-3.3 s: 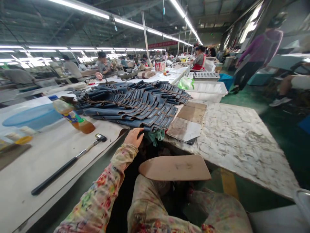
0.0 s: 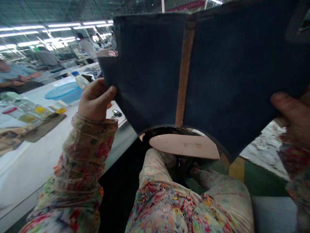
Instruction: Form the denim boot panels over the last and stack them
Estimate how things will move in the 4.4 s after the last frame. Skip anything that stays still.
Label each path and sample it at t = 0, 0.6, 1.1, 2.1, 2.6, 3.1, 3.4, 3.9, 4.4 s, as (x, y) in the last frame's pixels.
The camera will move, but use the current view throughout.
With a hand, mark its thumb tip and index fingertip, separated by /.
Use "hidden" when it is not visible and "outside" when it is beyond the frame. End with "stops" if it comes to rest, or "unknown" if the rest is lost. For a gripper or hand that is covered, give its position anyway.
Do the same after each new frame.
blue denim boot panel with tan seams: (189, 74) (176, 130) (188, 151) (186, 146) (186, 146) (187, 145) (186, 145) (188, 147) (187, 150)
small metal seam scraper: hidden (211, 116) (239, 147) (228, 161) (229, 161) (225, 144) (215, 145) (192, 142) (191, 145)
left hand: (120, 91)/(116, 84) (144, 146)/(142, 142) (150, 137)/(151, 133) (202, 150)/(208, 145) (215, 153)/(214, 145) (217, 153)/(216, 145) (208, 151)/(208, 144) (189, 149)/(190, 143) (184, 156)/(186, 146)

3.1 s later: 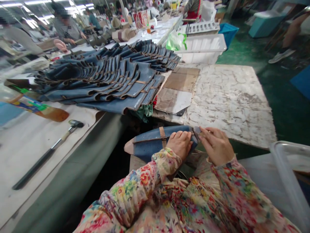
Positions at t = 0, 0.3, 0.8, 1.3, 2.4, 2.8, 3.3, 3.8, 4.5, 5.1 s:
blue denim boot panel with tan seams: (162, 142) (161, 143) (163, 145) (163, 148) (163, 146) (164, 147) (164, 149) stops
small metal seam scraper: (198, 131) (190, 135) (167, 138) (167, 141) (164, 140) (165, 137) (165, 141) (163, 141) (144, 143) (158, 140)
left hand: (192, 142)/(191, 134) (184, 143)/(183, 135) (165, 147)/(166, 139) (161, 155)/(162, 144) (161, 146)/(162, 141) (160, 146)/(162, 140) (159, 146)/(161, 140) (155, 147)/(157, 141) (139, 151)/(141, 144) (137, 153)/(136, 145)
right hand: (199, 138)/(196, 130) (191, 140)/(187, 134) (171, 144)/(166, 138) (169, 145)/(165, 139) (167, 143)/(164, 140) (168, 141)/(165, 136) (166, 143)/(164, 142) (167, 145)/(161, 140) (145, 147)/(142, 143) (161, 143)/(156, 140)

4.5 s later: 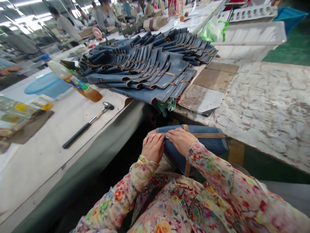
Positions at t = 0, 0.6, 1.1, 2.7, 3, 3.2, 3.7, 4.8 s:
black-handled hammer: (89, 124) (89, 124) (90, 122) hidden (168, 145) (179, 145) (184, 149) (159, 151)
small metal seam scraper: (168, 135) (183, 135) (198, 145) (203, 148) (203, 148) (204, 149) stops
left hand: (163, 142)/(165, 136) (160, 144)/(160, 136) (80, 132)/(79, 135) unknown
right hand: (170, 139)/(165, 135) (186, 139)/(180, 135) (203, 153)/(198, 143) (208, 157)/(203, 147) (208, 157)/(203, 147) (208, 157)/(202, 147) (209, 158)/(204, 147) (207, 158)/(202, 147)

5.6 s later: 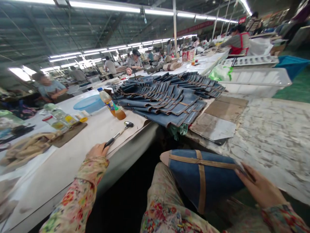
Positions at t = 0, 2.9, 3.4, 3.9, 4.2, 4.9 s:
blue denim boot panel with tan seams: (165, 120) (168, 118) (173, 120) (180, 118) (179, 115) (178, 118)
small metal seam scraper: (244, 170) hidden (199, 125) (196, 129) hidden hidden
left hand: (107, 146)/(106, 144) (175, 116)/(173, 119) (174, 118)/(173, 119) (171, 111)/(168, 114) (170, 113)/(168, 119) (152, 91)/(144, 102)

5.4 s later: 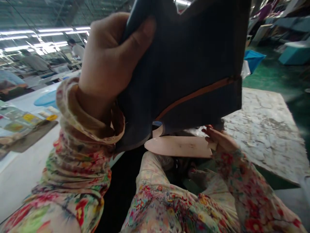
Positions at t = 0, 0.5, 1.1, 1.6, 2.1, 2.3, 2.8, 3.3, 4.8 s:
blue denim boot panel with tan seams: (184, 74) (166, 104) (182, 157) (182, 150) (181, 148) stops
small metal seam scraper: hidden hidden (222, 148) (218, 158) (218, 165) (218, 164) (226, 163) (215, 148) (184, 147)
left hand: (150, 26)/(146, 47) (115, 122)/(115, 118) (147, 147)/(148, 144) (189, 149)/(194, 142) (189, 153)/(195, 147) (189, 151)/(192, 147) (208, 157)/(206, 147) (210, 157)/(210, 148) (176, 158)/(178, 149)

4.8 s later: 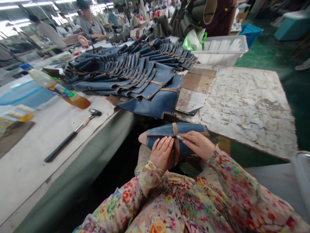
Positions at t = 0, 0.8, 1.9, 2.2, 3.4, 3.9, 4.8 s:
black-handled hammer: (75, 134) (75, 134) (75, 134) (75, 134) (75, 134) (94, 124) (155, 146)
small metal seam scraper: (180, 137) (180, 137) (169, 136) (162, 136) (187, 142) (191, 143) (192, 143)
left hand: (173, 150)/(174, 140) (176, 143)/(177, 139) (165, 143)/(168, 137) (157, 143)/(160, 136) (69, 139)/(62, 137) (92, 135)/(91, 141) (144, 161)/(145, 161)
right hand: (184, 141)/(178, 136) (182, 140)/(176, 138) (172, 139)/(168, 138) (164, 139)/(160, 137) (191, 150)/(186, 141) (195, 149)/(190, 142) (196, 150)/(191, 142)

